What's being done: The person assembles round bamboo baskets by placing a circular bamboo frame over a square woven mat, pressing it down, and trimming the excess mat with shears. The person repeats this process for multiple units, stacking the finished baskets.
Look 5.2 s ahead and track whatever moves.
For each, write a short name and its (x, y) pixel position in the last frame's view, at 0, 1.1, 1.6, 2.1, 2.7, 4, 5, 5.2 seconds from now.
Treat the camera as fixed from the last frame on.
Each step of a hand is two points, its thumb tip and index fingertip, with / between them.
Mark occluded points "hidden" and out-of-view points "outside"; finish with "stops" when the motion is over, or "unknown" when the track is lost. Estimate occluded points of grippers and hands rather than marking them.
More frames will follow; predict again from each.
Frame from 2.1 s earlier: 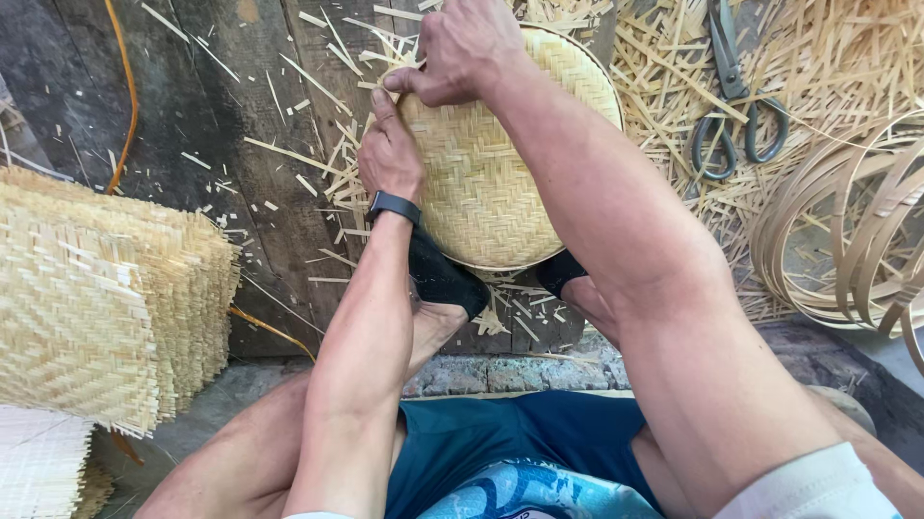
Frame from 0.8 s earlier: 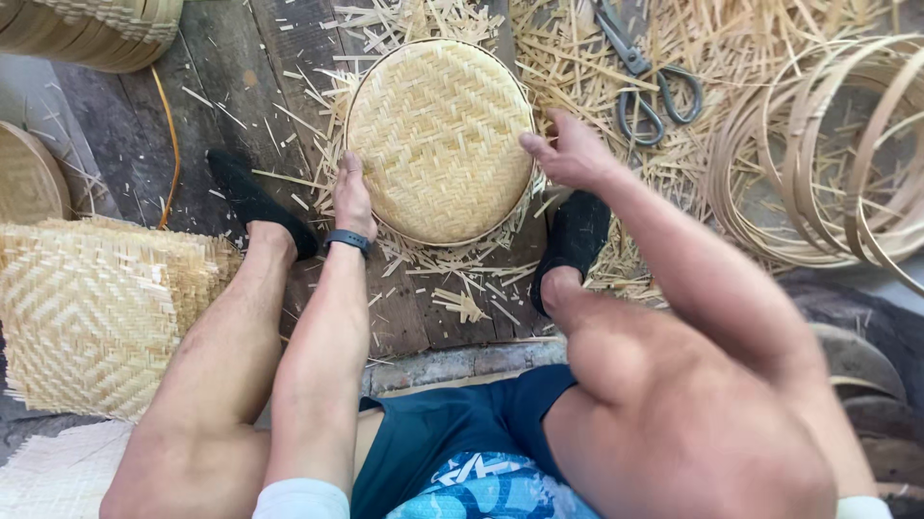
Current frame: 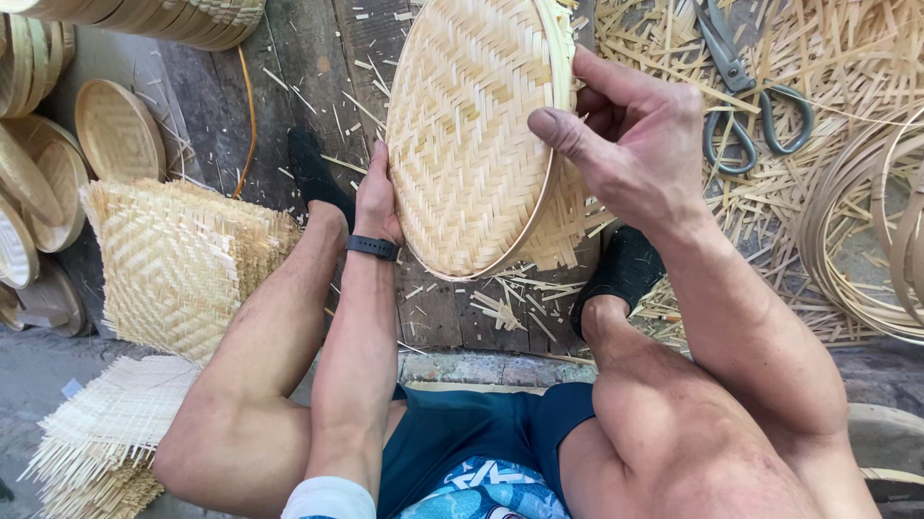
round woven bamboo basket: (474, 133) (507, 154) (511, 155) (512, 154) (520, 154) (517, 161) (512, 169) (511, 172)
large metal shears: (741, 84) (741, 84) (728, 94) (692, 164) (629, 112) (612, 98) (643, 117) (627, 105)
left hand: (382, 144)/(421, 138) (432, 164)/(432, 151) (535, 120)/(462, 111) (571, 181)/(550, 116) (562, 195)/(567, 126) (579, 192)/(527, 137) (535, 228)/(527, 157) (575, 165)/(495, 129)
right hand: (535, 124)/(559, 47) (606, 144)/(613, 120) (712, 149)/(760, 117) (675, 178)/(702, 175) (636, 132)/(682, 102) (627, 127)/(671, 81) (654, 111)/(677, 90) (643, 120)/(674, 89)

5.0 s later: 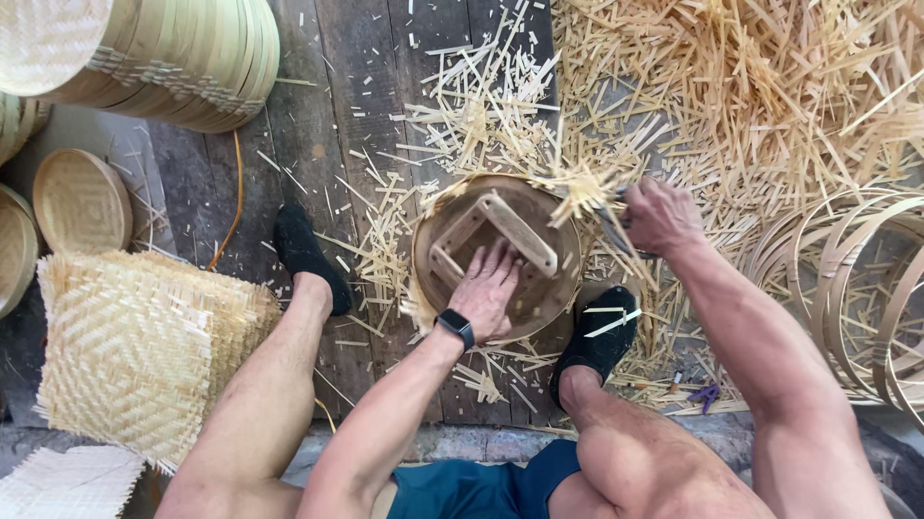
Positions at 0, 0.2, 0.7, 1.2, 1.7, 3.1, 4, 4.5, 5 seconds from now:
round woven bamboo basket: (495, 257) (494, 260) (492, 259) (494, 256) (491, 259) (495, 267) (487, 272) stops
round wooden mold with handles: (497, 257) (496, 260) (494, 262) (496, 258) (491, 259) (495, 267) (487, 272) stops
large metal shears: (606, 216) (592, 206) (569, 195) (570, 193) (577, 200) (583, 207) (571, 206) (561, 208) (655, 147)
left hand: (517, 311)/(510, 248) (553, 257)/(482, 224) (552, 287)/(501, 224) (536, 305)/(517, 233) (511, 318)/(521, 248) (530, 325)/(516, 257) (481, 346)/(511, 292) (469, 336)/(504, 306) (497, 292)/(499, 287)
right hand: (616, 213)/(633, 197) (607, 220)/(631, 197) (596, 220)/(615, 186) (591, 215)/(614, 191) (604, 215)/(615, 186) (594, 224)/(615, 194) (592, 226)/(611, 191) (581, 226)/(603, 194) (648, 190)/(671, 190)

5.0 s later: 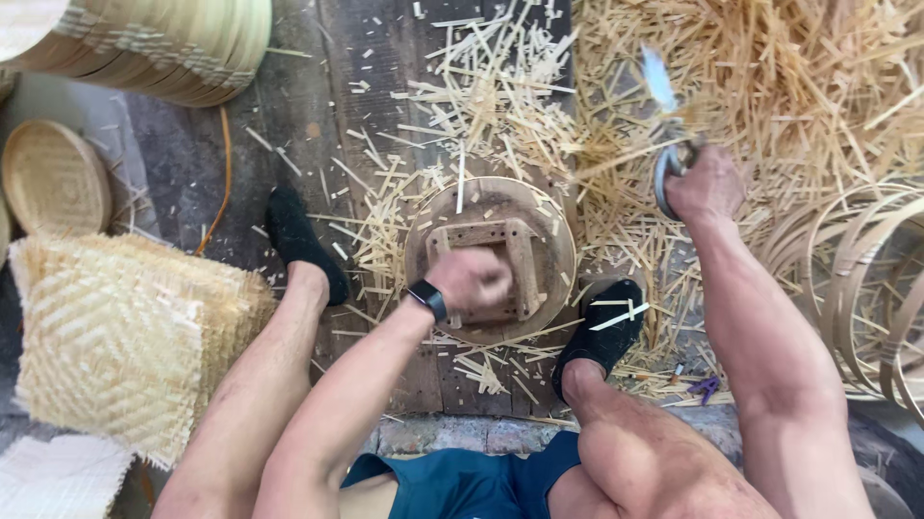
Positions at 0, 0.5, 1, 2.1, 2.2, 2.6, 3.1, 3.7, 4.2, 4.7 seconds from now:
round woven bamboo basket: (489, 259) (500, 243) (482, 239) (478, 263) (473, 261) (463, 258) (462, 264) (482, 249) (498, 229) (510, 227)
round wooden mold with handles: (489, 259) (496, 249) (482, 242) (473, 280) (468, 279) (462, 264) (461, 268) (484, 290) hidden hidden
large metal shears: (670, 123) (723, 138) (723, 138) (655, 270) (627, 274) (567, 241) (654, 189) (699, 191) stops
left hand: (499, 276)/(502, 270) (550, 205)/(536, 175) (519, 193)/(503, 158) (432, 250)/(424, 216) (426, 240)/(416, 209) (423, 213)/(410, 191) (425, 226)/(419, 199) (469, 298)/(473, 280) (511, 327)/(525, 313) (425, 221)/(407, 211)
right hand: (659, 169)/(682, 169) (564, 270)/(568, 269) (589, 253)/(585, 255) (651, 299)/(681, 271) (630, 301)/(657, 264) (578, 267)/(601, 248) (640, 236)/(676, 222) (601, 225)/(569, 226) (574, 243)/(583, 195) (892, 260)/(908, 253)

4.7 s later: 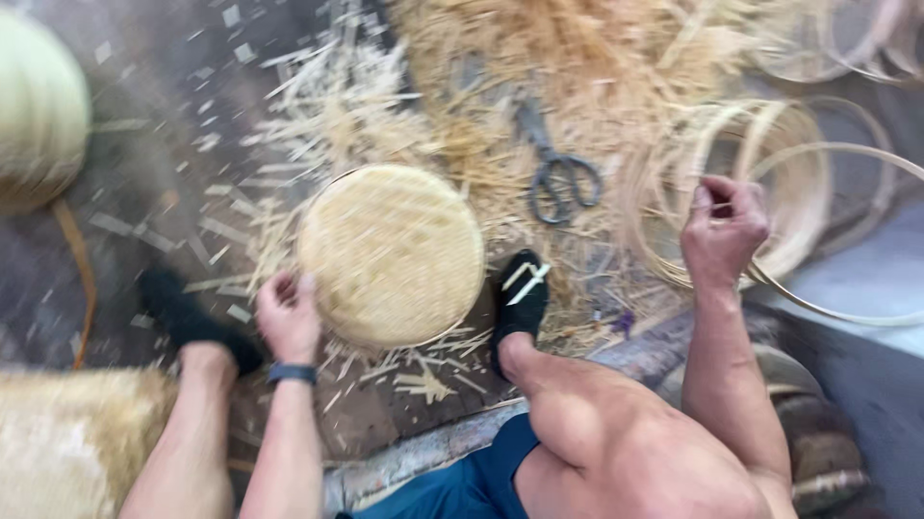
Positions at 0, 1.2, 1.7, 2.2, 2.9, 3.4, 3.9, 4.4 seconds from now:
bamboo hoop: (845, 234) (414, 266) (395, 261) (394, 253) (379, 275) (358, 264) (393, 247) (388, 233)
left hand: (308, 277)/(287, 274) (251, 256)/(282, 234) (309, 286)/(303, 278) (321, 291)/(309, 280) (259, 306)/(284, 330) (269, 330)/(286, 324) (338, 304)/(346, 307) (317, 271)/(296, 259)
right hand: (692, 191)/(700, 182) (550, 315)/(535, 295) (461, 207)/(457, 190) (453, 203)/(455, 188) (441, 161)/(448, 191) (442, 184)/(442, 192) (457, 197)/(446, 174) (470, 207)/(465, 180)

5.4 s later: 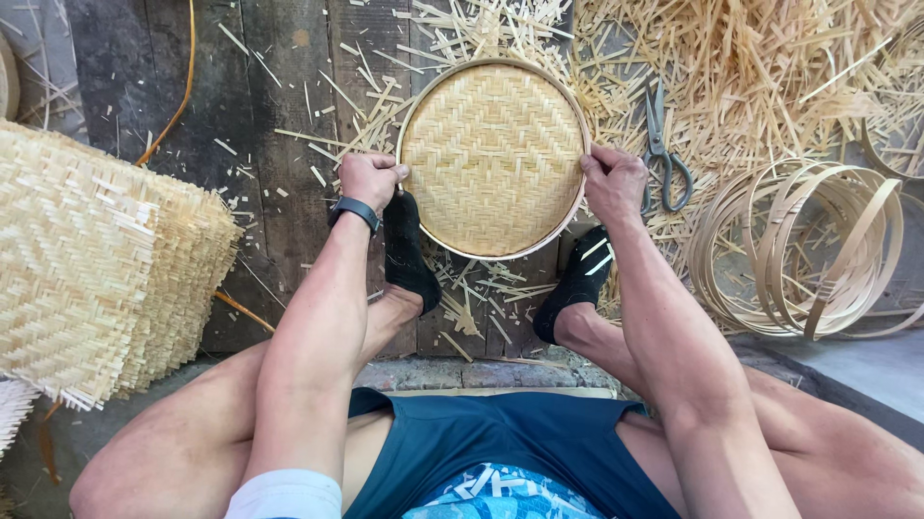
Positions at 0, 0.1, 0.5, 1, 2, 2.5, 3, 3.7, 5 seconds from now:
round woven bamboo basket: (492, 159) (492, 159) (492, 159) (492, 159) (484, 130) (487, 125) (498, 154) (533, 146) (515, 194)
round wooden mold with handles: hidden hidden hidden hidden hidden hidden hidden (508, 127) (464, 160)
bamboo hoop: (492, 159) (490, 159) (490, 157) (490, 155) (491, 153) (487, 158) (487, 185) (510, 156) (462, 162)
left hand: (403, 171)/(397, 164) (403, 172)/(397, 165) (400, 171)/(397, 162) (399, 171)/(394, 164) (471, 61)/(459, 58) (473, 62)/(471, 72) (475, 81)/(463, 107) (368, 112)/(384, 136) (421, 127)/(426, 128)
right hand: (583, 158)/(587, 144) (583, 161)/(586, 148) (579, 158)/(584, 146) (577, 157)/(584, 141) (472, 234)/(453, 190) (522, 124)/(539, 113) (551, 96)/(549, 135) (657, 110)/(616, 107) outside

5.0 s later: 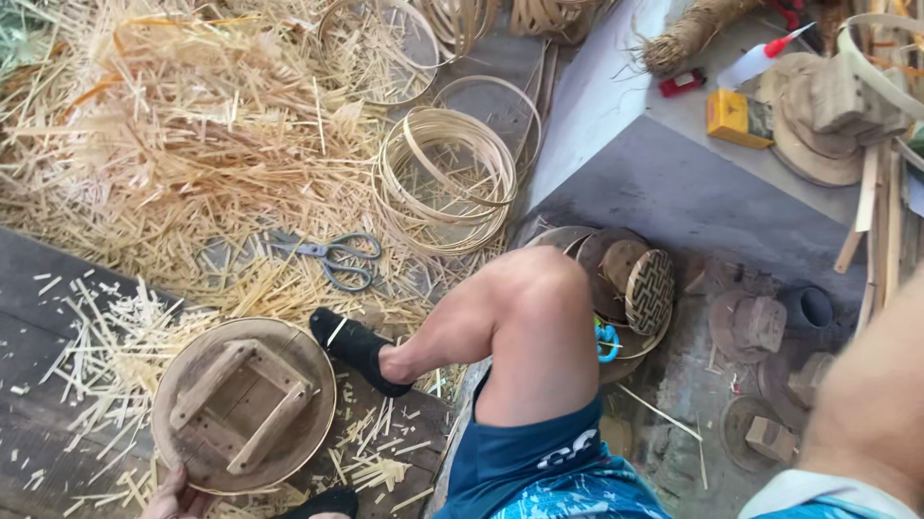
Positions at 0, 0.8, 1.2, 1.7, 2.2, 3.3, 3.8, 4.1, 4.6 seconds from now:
round woven bamboo basket: (244, 408) (291, 410) (264, 388) (269, 398) (280, 397) (134, 488) (244, 427) (238, 418) (240, 418)
round wooden mold with handles: (244, 405) (290, 409) (262, 386) (268, 397) (260, 405) (278, 386) hidden hidden hidden
bamboo hoop: (244, 408) (291, 410) (264, 388) (269, 398) (280, 397) (134, 488) (244, 427) (238, 418) (240, 418)
left hand: (180, 441)/(195, 429) (192, 390)/(198, 403) (181, 361)/(188, 366) (248, 495)/(253, 493) (263, 500)/(270, 492) outside (106, 465)/(130, 465) (327, 383)/(279, 377) (344, 426)/(325, 403)
right hand: (861, 92)/(856, 85) (342, 313)/(337, 302) (280, 317)/(283, 316) (335, 353)/(338, 345) (285, 473)/(250, 448) (288, 353)/(269, 375) (288, 340)/(281, 320) (223, 334)/(219, 323) (209, 332)/(213, 325)

